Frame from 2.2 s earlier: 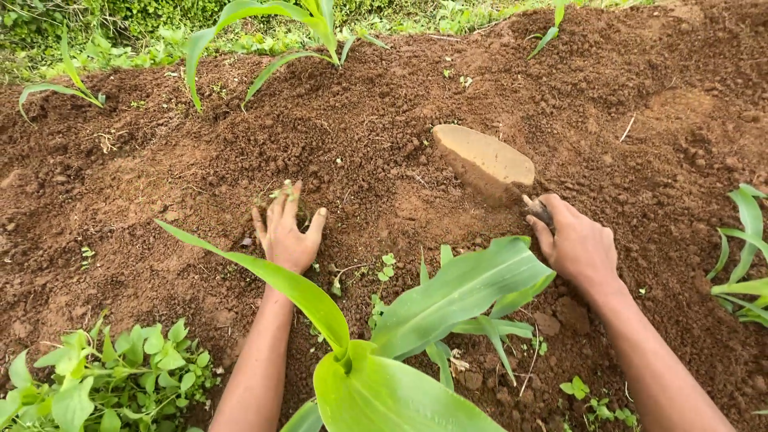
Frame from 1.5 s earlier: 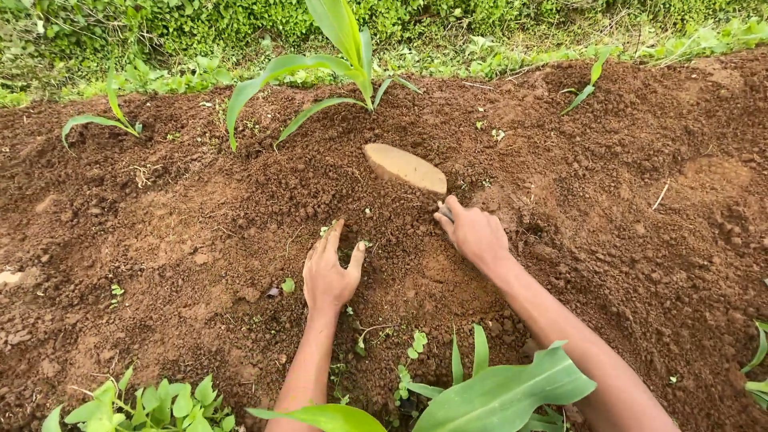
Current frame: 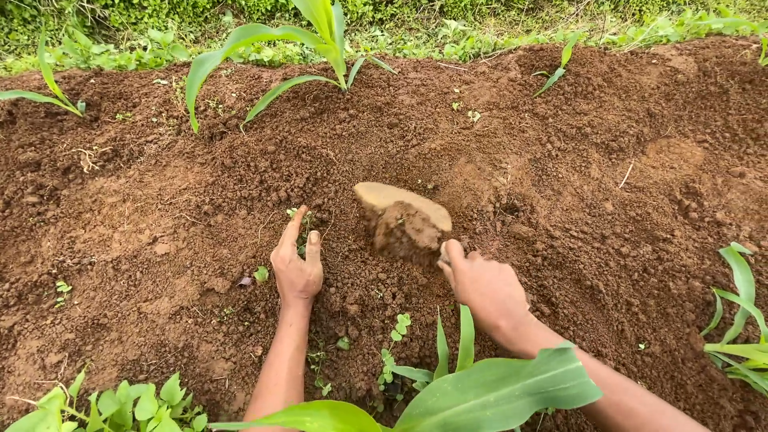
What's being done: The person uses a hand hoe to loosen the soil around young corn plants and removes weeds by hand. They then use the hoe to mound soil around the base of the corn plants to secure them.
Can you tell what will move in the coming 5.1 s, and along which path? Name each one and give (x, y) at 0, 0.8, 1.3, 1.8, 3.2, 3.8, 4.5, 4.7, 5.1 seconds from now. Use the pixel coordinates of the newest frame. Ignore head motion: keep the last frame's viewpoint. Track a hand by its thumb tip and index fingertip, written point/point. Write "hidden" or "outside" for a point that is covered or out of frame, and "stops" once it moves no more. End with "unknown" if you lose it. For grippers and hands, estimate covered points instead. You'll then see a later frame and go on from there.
soil-covered hand trowel: (407, 212) (442, 184) (439, 184) (439, 181) (438, 183) (408, 109) (343, 219) (366, 183) (353, 223)
left hand: (310, 230)/(305, 208) (405, 278)/(412, 258) (358, 290)/(376, 276) (470, 305)/(482, 312) (293, 239)/(279, 218) (286, 245)/(264, 218) (274, 243)/(250, 218) (277, 244)/(253, 219) (276, 243)/(260, 220)
right hand: (442, 269)/(454, 262) (467, 227)/(478, 225) (464, 226)/(477, 224) (464, 225)/(474, 223) (462, 227)/(474, 222) (418, 157)/(428, 156) (396, 266)/(399, 257) (407, 231)/(415, 227) (400, 276)/(406, 270)

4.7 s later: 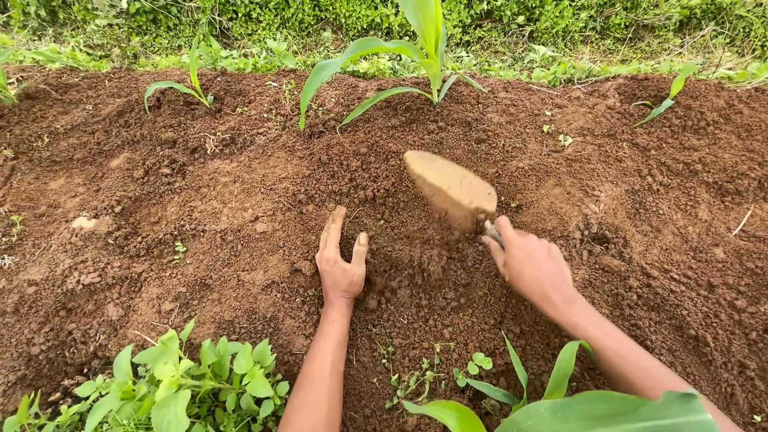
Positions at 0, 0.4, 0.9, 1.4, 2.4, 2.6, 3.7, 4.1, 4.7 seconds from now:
soil-covered hand trowel: (452, 190) (436, 227) (522, 216) (518, 214) (576, 242) (681, 243) (727, 331) outside (759, 315)
left hand: (363, 235)/(345, 210) (362, 235)/(350, 211) (385, 245)/(373, 224) (499, 316)/(506, 284) outside outside (644, 279)/(637, 263) (714, 331)/(674, 304) outside/(633, 411)
right hand: (488, 242)/(496, 240) (476, 285)/(483, 280) (545, 267)/(558, 267) (542, 257)/(553, 255) (598, 310)/(608, 313) (690, 326)/(700, 332) (718, 419)/(739, 426) outside (747, 398)/(761, 397)

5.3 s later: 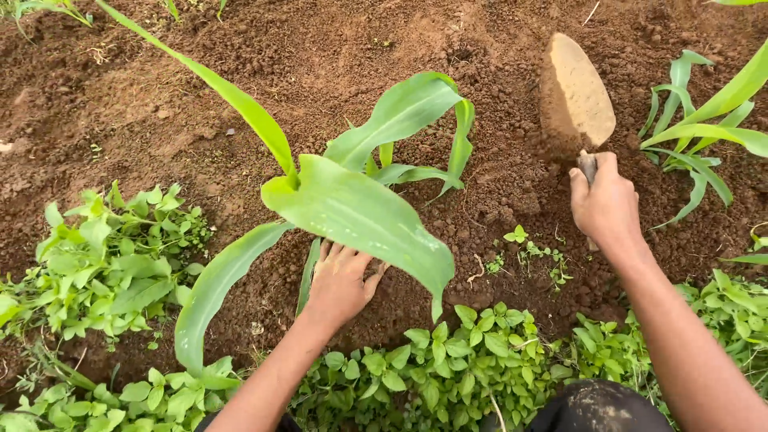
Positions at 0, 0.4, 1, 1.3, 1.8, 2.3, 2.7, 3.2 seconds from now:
soil-covered hand trowel: (576, 98) (562, 195) (498, 198) (527, 223) (487, 216) (578, 143) (531, 216) (459, 255)
left hand: (383, 269)/(379, 253) (408, 295)/(391, 248) (396, 270)/(390, 238) (403, 273)/(377, 229) (422, 247)/(401, 225) (454, 244)/(440, 206) (464, 231)/(444, 199) (398, 248)/(374, 210)
right hand: (576, 172)/(584, 172) (552, 275)/(563, 265) (510, 287)/(523, 270) (546, 305)/(551, 293) (508, 309)/(512, 288) (559, 217)/(564, 211) (519, 293)/(531, 288) (466, 332)/(475, 326)

